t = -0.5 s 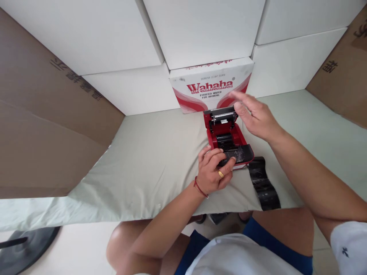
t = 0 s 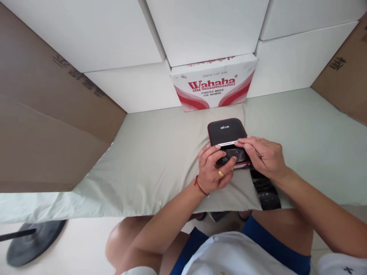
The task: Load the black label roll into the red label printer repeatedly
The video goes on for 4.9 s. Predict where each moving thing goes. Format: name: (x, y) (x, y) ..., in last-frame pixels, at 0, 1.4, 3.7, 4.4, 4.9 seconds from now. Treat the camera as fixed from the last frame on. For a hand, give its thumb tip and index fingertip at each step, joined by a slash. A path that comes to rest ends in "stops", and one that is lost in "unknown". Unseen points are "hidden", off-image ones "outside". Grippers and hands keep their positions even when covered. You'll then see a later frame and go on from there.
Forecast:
black label roll: (259, 172) (259, 172) (267, 170) (225, 137) (224, 140)
left hand: (229, 168)/(236, 161) (217, 151)/(203, 128) (212, 142)/(209, 135) (230, 169)/(231, 155) (228, 168)/(236, 160)
right hand: (245, 147)/(236, 144) (246, 162)/(241, 165) (265, 172)/(260, 167) (228, 136)/(224, 134) (231, 143)/(225, 141)

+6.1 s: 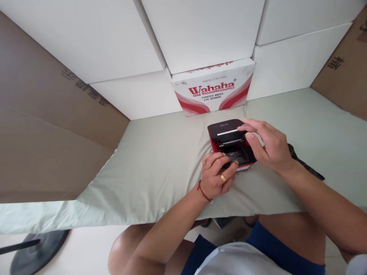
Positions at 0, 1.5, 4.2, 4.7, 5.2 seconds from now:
black label roll: (290, 150) (290, 150) hidden (228, 141) (225, 140)
black label roll: (229, 147) hidden (265, 172) stops
left hand: (232, 171)/(241, 164) (216, 155)/(205, 136) (215, 145)/(210, 137) (224, 168)/(219, 148) (234, 169)/(239, 158)
right hand: (249, 134)/(238, 122) (248, 164)/(239, 161) unknown

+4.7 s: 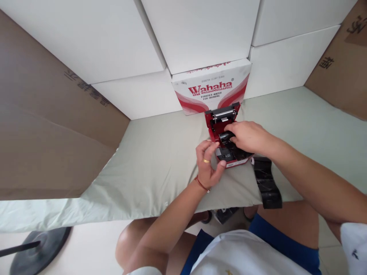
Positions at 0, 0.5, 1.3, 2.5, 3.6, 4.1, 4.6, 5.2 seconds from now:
black label roll: (227, 137) (224, 136) (225, 138) hidden (227, 140) (227, 134) (288, 151) (275, 150)
left hand: (224, 161)/(218, 143) (233, 163)/(237, 152) (234, 164)/(239, 156) (212, 149)/(213, 136) (213, 145)/(207, 130) (215, 142)/(209, 133) stops
right hand: (233, 137)/(226, 134) (227, 135)/(223, 133) (252, 161)/(240, 158) (248, 132)/(240, 131) (231, 134)/(229, 139) (229, 139)/(225, 134) (285, 148)/(280, 144) (260, 166)/(256, 163)

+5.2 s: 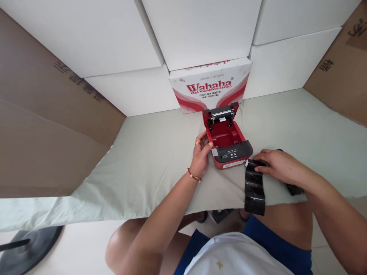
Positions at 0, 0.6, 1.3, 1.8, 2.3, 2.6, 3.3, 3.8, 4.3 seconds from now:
black label roll: (256, 164) hidden hidden (229, 133) (225, 131) (220, 123) (219, 121) (216, 125) hidden
left hand: (212, 141)/(207, 132) (205, 172)/(215, 154) (238, 197)/(239, 174) (230, 180)/(229, 163) (224, 164)/(219, 143) (228, 164)/(236, 151) (223, 167)/(233, 158) (223, 169)/(231, 161) (221, 170)/(231, 163)
right hand: (257, 167)/(253, 165) (249, 187)/(234, 183) (253, 169)/(240, 161) (227, 133)/(223, 133) (224, 134)/(220, 133) (225, 136)/(219, 137) (239, 142)/(247, 157) (240, 111)/(236, 106) (249, 141)/(233, 126)

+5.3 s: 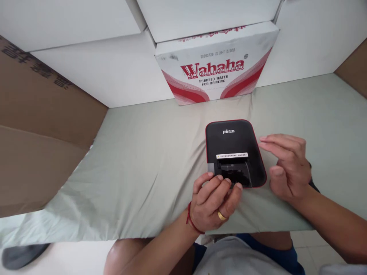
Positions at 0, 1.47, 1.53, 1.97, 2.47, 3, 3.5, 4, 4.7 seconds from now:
black label roll: (306, 182) (306, 182) (306, 182) (306, 182) (306, 182) (291, 154) (291, 154) hidden (224, 156)
black label roll: hidden (220, 156) (222, 152) (223, 147) (250, 167) (283, 192) stops
left hand: (228, 189)/(240, 190) (221, 190)/(224, 181) (221, 189)/(224, 180) (219, 190)/(221, 184) (220, 188)/(223, 181) (220, 187)/(223, 182) (221, 186)/(224, 182) (221, 188)/(224, 182) (219, 189)/(215, 179)
right hand: (274, 170)/(258, 146) (234, 143)/(232, 143) (234, 141)/(232, 140) (232, 143)/(229, 135) unknown

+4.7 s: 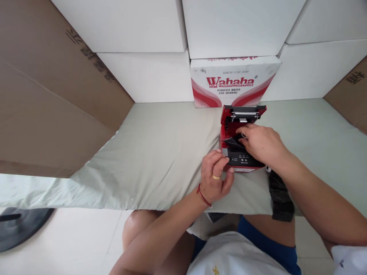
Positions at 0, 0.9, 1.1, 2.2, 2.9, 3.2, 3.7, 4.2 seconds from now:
black label roll: (238, 141) (239, 142) (239, 143) (242, 139) (245, 139) (246, 138) hidden hidden
left hand: (230, 168)/(230, 157) (223, 153)/(222, 142) (222, 153)/(221, 143) (241, 170)/(249, 160) (248, 175)/(259, 165) (247, 173)/(260, 166) (246, 173)/(258, 167) (245, 175)/(256, 169)
right hand: (242, 137)/(237, 135) (243, 141)/(239, 140) (247, 140)/(243, 139) (247, 141)/(237, 140) (273, 147)/(262, 136) (257, 106)/(249, 102) (261, 152)/(247, 146) (264, 153)/(249, 147)

